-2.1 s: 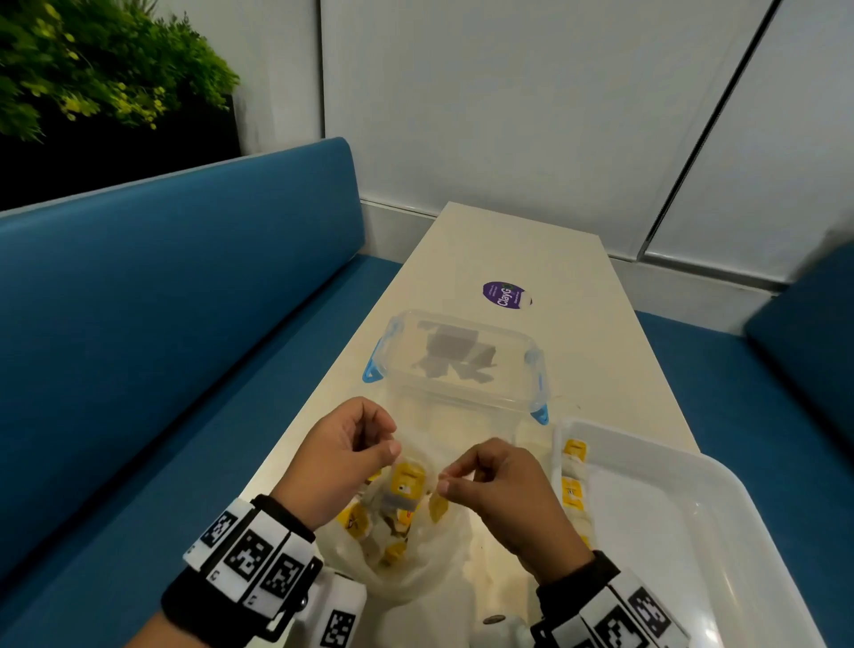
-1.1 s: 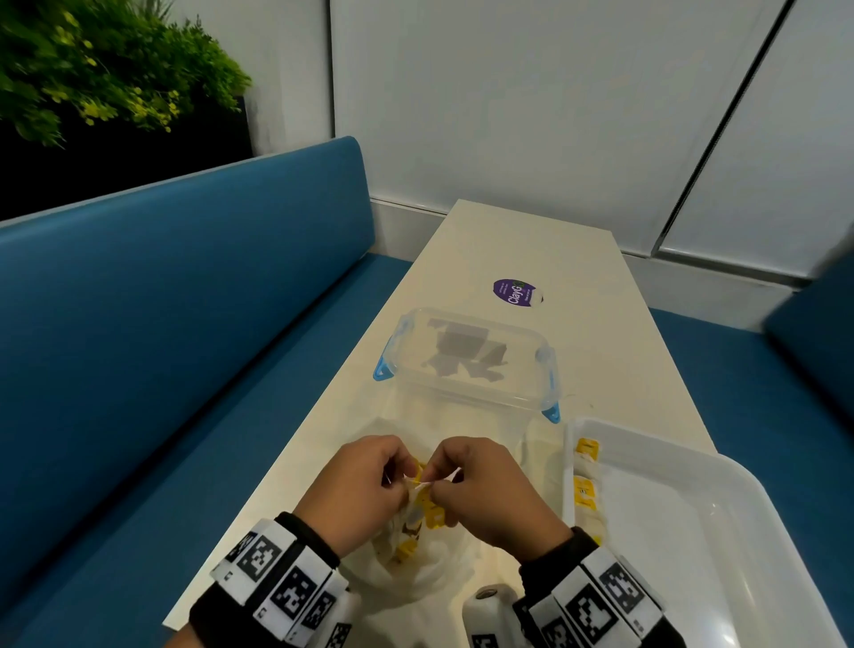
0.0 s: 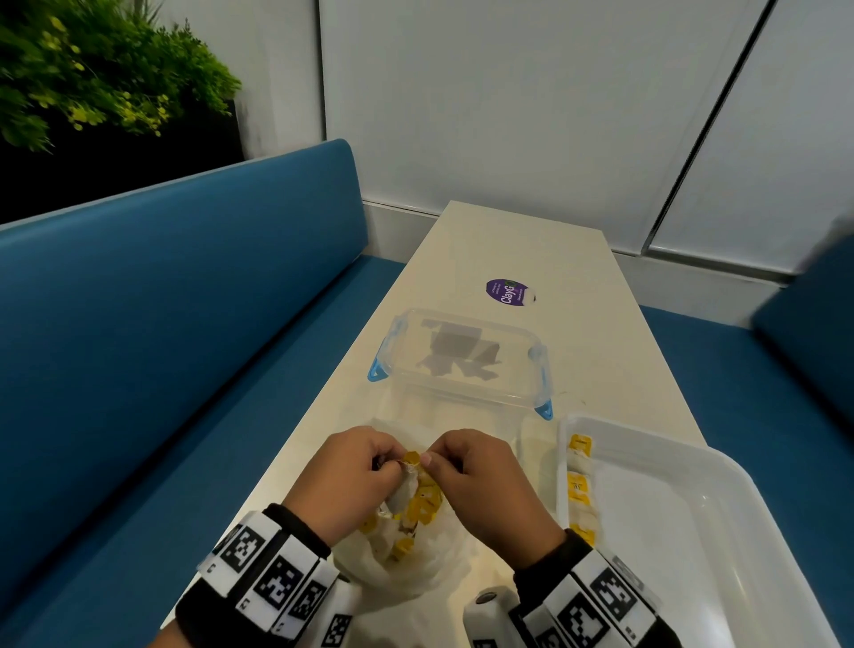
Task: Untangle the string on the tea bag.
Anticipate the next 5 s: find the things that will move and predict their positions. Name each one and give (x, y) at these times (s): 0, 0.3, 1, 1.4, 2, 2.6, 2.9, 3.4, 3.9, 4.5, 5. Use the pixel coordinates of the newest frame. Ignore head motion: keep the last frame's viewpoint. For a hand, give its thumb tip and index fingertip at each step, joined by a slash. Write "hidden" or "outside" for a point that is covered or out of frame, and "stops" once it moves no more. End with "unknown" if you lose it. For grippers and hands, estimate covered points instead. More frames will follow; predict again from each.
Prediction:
left hand: (397, 457)/(417, 466) (391, 448)/(410, 449) (384, 458)/(402, 452) (392, 469)/(412, 475) (379, 482)/(386, 475) (386, 478)/(407, 456) (387, 470)/(403, 460) (392, 447)/(393, 445) (423, 457)/(421, 458) (438, 445)/(407, 434) (428, 449)/(428, 447)
right hand: (420, 444)/(420, 467) (431, 443)/(435, 465) (400, 456)/(404, 466) (406, 456)/(413, 469) (411, 452)/(415, 465) (413, 450)/(391, 443) (406, 454)/(394, 458) (418, 445)/(428, 454) (426, 448)/(430, 457) (447, 437)/(446, 441) (444, 441)/(440, 449)

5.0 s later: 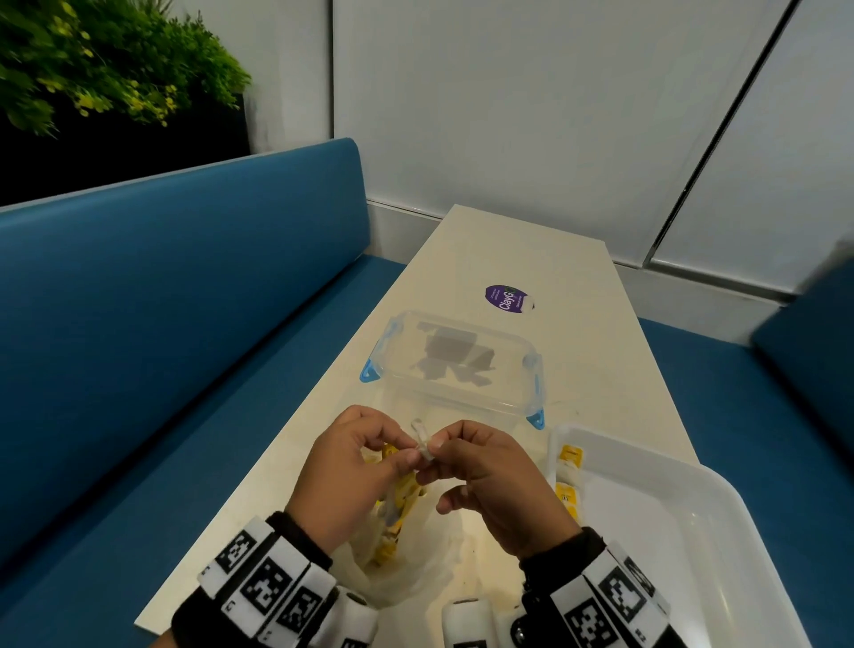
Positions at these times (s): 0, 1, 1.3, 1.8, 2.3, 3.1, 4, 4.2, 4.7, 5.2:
tangled bunch of tea bags with yellow tags: (403, 492) (390, 495) (385, 498) (392, 504) (395, 498) (392, 492) (382, 496) (390, 494) (390, 497) (383, 502)
left hand: (416, 454)/(415, 452) (396, 452)/(395, 452) (401, 449)/(398, 451) (401, 456)/(400, 461) (386, 454)/(386, 456) (392, 460)/(395, 464) (378, 447)/(378, 457) (389, 451)/(385, 454) (405, 458)/(391, 471) (384, 448)/(376, 461)
right hand: (432, 447)/(427, 454) (424, 441)/(428, 435) (395, 476)/(400, 460) (404, 449)/(409, 452) (407, 445)/(412, 454) (397, 447)/(414, 459) (404, 458)/(411, 463) (417, 445)/(422, 456) (404, 450)/(406, 458) (419, 452)/(420, 464)

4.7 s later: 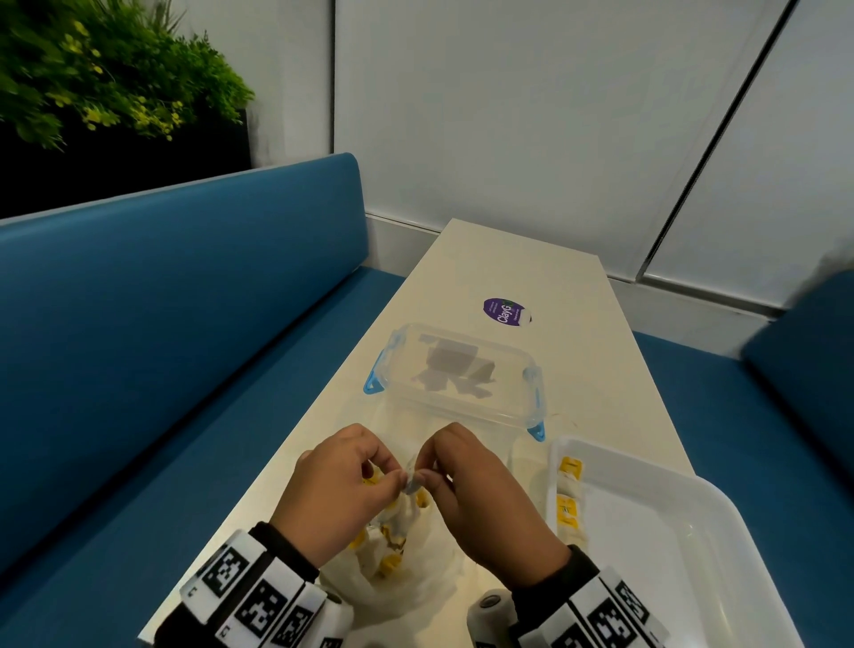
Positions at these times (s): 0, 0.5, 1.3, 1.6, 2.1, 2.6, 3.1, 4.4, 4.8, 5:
tangled bunch of tea bags with yellow tags: (398, 508) (390, 513) (385, 518) (389, 514) (403, 506) (382, 493) (376, 497) (388, 507) (388, 502) (406, 492)
left hand: (411, 469)/(398, 482) (390, 459)/(383, 472) (391, 456)/(393, 473) (384, 454)/(386, 466) (409, 506)/(414, 488) (375, 437)/(394, 428) (375, 423)/(393, 425) (393, 443)/(400, 458) (385, 437)/(391, 453) (378, 440)/(384, 453)
right hand: (411, 461)/(413, 469) (425, 463)/(427, 475) (442, 463)/(437, 438) (441, 467)/(428, 470) (462, 454)/(437, 454) (476, 446)/(466, 444) (439, 471)/(436, 466) (407, 469)/(425, 431) (417, 471)/(413, 478) (441, 440)/(443, 450)

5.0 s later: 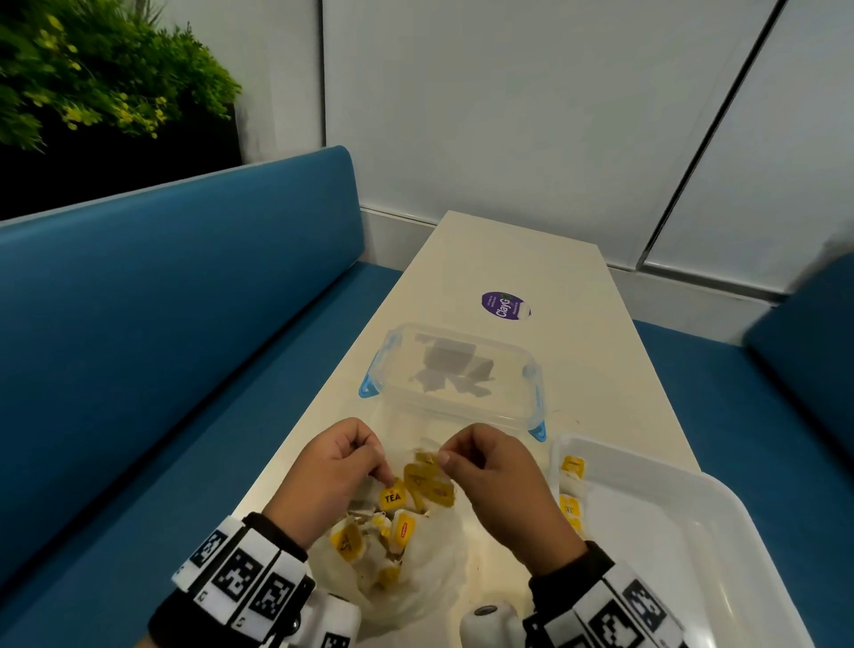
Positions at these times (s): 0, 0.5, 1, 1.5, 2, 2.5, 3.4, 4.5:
tangled bunch of tea bags with yellow tags: (403, 502) (423, 493) (420, 510) (432, 519) (422, 514) (419, 521) (419, 520) (428, 511)
left hand: (373, 448)/(380, 462) (429, 479)/(416, 466) (402, 449)/(405, 470) (439, 505)/(439, 485) (402, 464)/(413, 469) (406, 463)/(412, 485) (404, 450)/(417, 464) (414, 460)/(398, 488)
right hand: (439, 447)/(440, 458) (441, 442)/(432, 442) (438, 473)/(430, 455) (435, 481)/(427, 460) (470, 489)/(439, 481) (434, 511)/(432, 502) (438, 470)/(440, 485) (465, 460)/(459, 470)

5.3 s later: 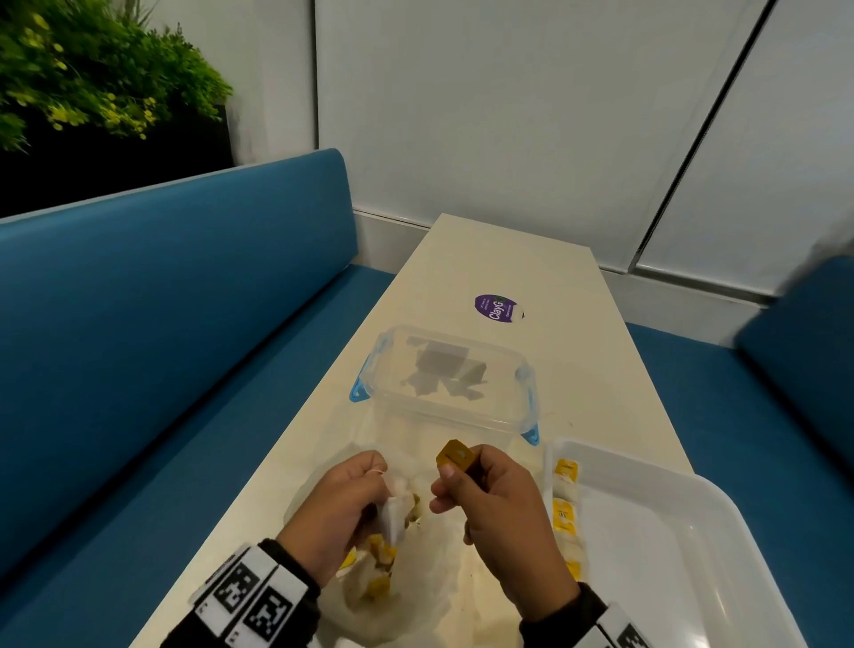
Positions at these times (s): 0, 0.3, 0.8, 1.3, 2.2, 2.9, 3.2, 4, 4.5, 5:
tangled bunch of tea bags with yellow tags: (395, 518) (386, 518) (392, 518) (397, 525) (436, 526) (441, 540) (427, 546) (418, 550) stops
left hand: (396, 489)/(378, 488) (379, 491)/(369, 488) (382, 524)/(376, 503) (398, 520)/(383, 505) (439, 532)/(448, 506) (445, 526)/(435, 529) (424, 508)/(419, 518) (422, 498)/(422, 507) (440, 515)/(437, 508) (428, 507)/(427, 514)
right hand: (445, 465)/(439, 477) (438, 468)/(436, 479) (430, 451)/(432, 459) (440, 453)/(437, 455) (459, 476)/(456, 490) (445, 505)/(469, 490) (446, 536)/(461, 487) (433, 526)/(439, 474) (433, 522)/(441, 466) (428, 528)/(432, 466)

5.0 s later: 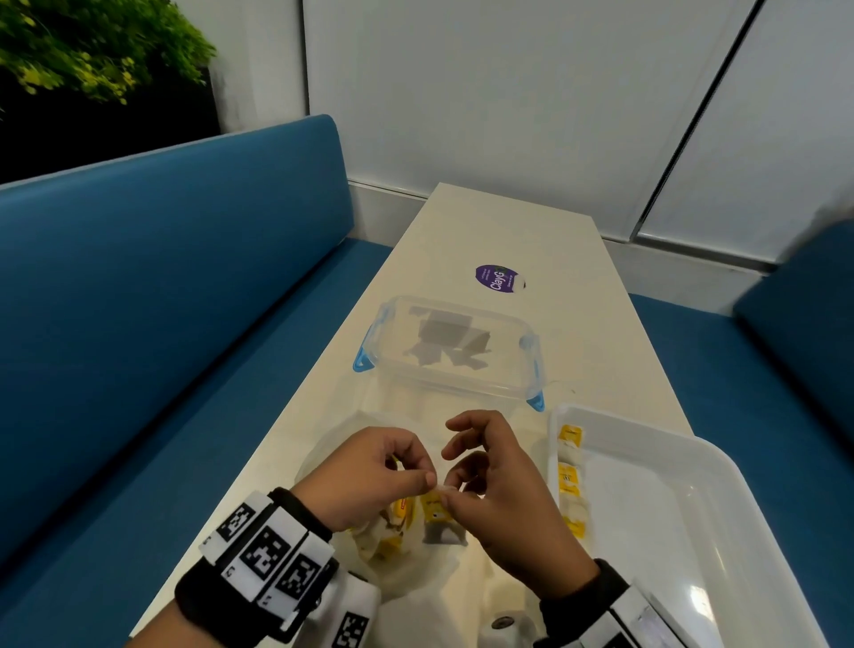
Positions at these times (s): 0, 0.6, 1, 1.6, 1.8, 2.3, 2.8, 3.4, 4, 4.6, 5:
tangled bunch of tea bags with yellow tags: (432, 514) (426, 514) (424, 513) (416, 505) (424, 510) (427, 506) (426, 505) (411, 511) (423, 512) (422, 500) (431, 495)
left hand: (436, 472)/(436, 479) (439, 496)/(430, 489) (430, 490)/(427, 485) (418, 470)/(410, 476) (435, 474)/(425, 477) (423, 468)/(426, 482) (428, 469)/(415, 470) (415, 468)/(418, 476) (407, 478)/(400, 489) (407, 448)/(404, 463) (415, 444)/(414, 457)
right hand: (437, 491)/(440, 431) (429, 492)/(440, 436) (438, 499)/(434, 463) (446, 477)/(457, 447) (442, 447)/(463, 427) (430, 497)/(439, 471) (439, 500)/(438, 464) (441, 498)/(424, 493) (440, 507)/(421, 503) (429, 477)/(435, 483) (434, 462)/(439, 470)

